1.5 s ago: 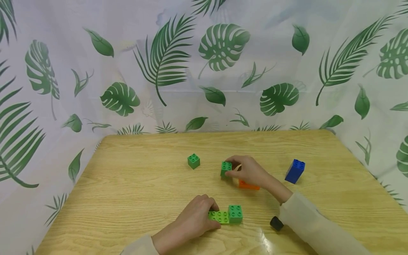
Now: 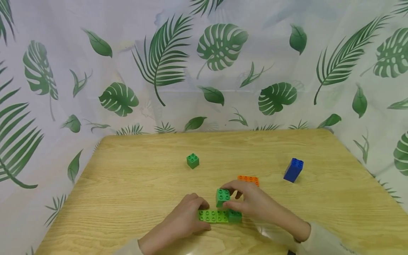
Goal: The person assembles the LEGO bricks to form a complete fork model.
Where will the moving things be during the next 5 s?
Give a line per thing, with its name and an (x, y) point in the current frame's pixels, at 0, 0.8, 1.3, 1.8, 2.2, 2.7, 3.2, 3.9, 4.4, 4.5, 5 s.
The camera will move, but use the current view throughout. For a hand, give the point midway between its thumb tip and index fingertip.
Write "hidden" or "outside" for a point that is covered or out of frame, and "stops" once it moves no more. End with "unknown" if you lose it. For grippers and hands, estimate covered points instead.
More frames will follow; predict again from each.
green square brick: (223, 198) (217, 211) stops
left hand: (216, 211) (211, 211) (211, 211) (212, 211) (212, 212) (212, 211) (212, 211) (212, 211) (212, 211) (212, 212) (202, 177)
right hand: (226, 192) (220, 203) (220, 207) (221, 208) (221, 209) (221, 208) (221, 208) (229, 203) (238, 205) stops

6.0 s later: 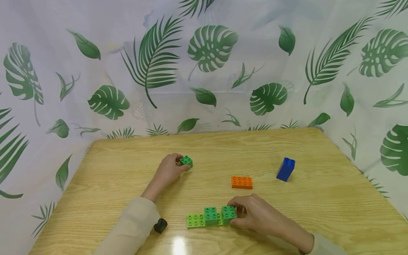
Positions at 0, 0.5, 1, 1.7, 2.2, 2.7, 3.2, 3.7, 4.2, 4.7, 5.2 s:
green square brick: (186, 162) (183, 165) (180, 178) (188, 206) (193, 215) stops
left hand: (194, 158) (191, 162) (189, 172) (198, 200) (201, 209) stops
right hand: (232, 208) (232, 209) (232, 208) (233, 209) (231, 208) (231, 208) (232, 208) (232, 208) (232, 209) (232, 207) (249, 186)

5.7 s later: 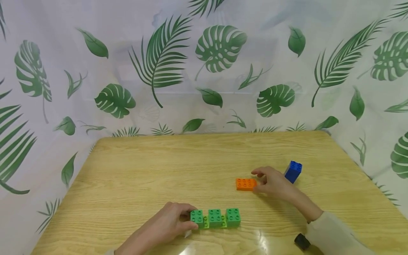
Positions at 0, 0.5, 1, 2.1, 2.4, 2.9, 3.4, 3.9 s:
green square brick: (215, 217) (215, 217) (215, 217) (215, 217) (215, 217) (215, 215) (215, 184) (212, 179)
green square brick: (197, 217) (197, 217) (197, 217) (197, 217) (197, 217) (197, 216) (197, 183) (195, 178)
green square brick: (233, 216) (233, 216) (233, 216) (233, 216) (233, 216) (234, 214) (233, 183) (229, 179)
lime green flat brick: (206, 223) (206, 223) (206, 223) (206, 223) (206, 223) (206, 221) (205, 189) (204, 184)
lime green flat brick: (224, 222) (224, 222) (224, 222) (224, 222) (224, 222) (225, 220) (224, 189) (221, 184)
orange flat brick: (246, 184) (233, 185) (215, 189) (210, 194) stops
left hand: (205, 213) (206, 213) (206, 213) (206, 214) (207, 214) (207, 210) (207, 179) (206, 174)
right hand: (254, 178) (239, 181) (223, 184) (234, 201) (234, 213) (234, 211) (234, 183) (231, 177)

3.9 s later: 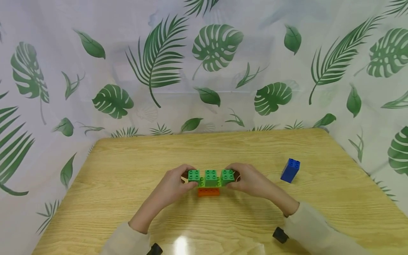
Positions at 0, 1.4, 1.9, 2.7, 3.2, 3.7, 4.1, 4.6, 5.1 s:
left hand: (204, 173) (206, 179) (210, 181) stops
right hand: (230, 176) (224, 179) (220, 181) stops

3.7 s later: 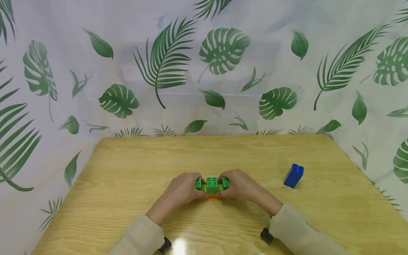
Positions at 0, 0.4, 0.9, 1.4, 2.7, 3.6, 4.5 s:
tall blue brick: (294, 176) (294, 176) (294, 176) (294, 176) (294, 176) (294, 176) (276, 184)
right hand: (223, 185) (223, 185) (223, 185) (223, 185) (272, 167) (299, 167) (278, 175)

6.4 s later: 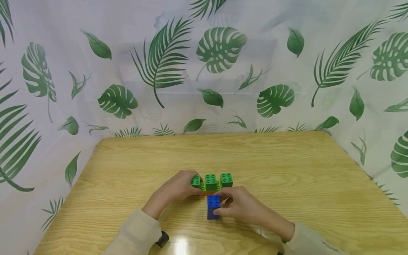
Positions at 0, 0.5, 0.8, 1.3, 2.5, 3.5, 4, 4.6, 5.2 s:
green square brick: (211, 182) (211, 182) (211, 182) (211, 182) (211, 181) (215, 180) (215, 189) stops
green square brick: (226, 180) (226, 180) (226, 180) (226, 180) (227, 179) (235, 179) (235, 187) stops
lime green flat brick: (219, 186) (219, 186) (219, 186) (219, 186) (220, 185) (225, 184) (225, 193) stops
orange flat brick: (210, 193) (210, 193) (210, 193) (210, 193) (212, 192) (216, 194) (215, 202) stops
left hand: (209, 183) (209, 183) (209, 183) (209, 183) (210, 180) (210, 181) (210, 190) stops
right hand: (218, 199) (217, 199) (223, 190) (230, 171) (226, 181) (230, 181) (230, 189) stops

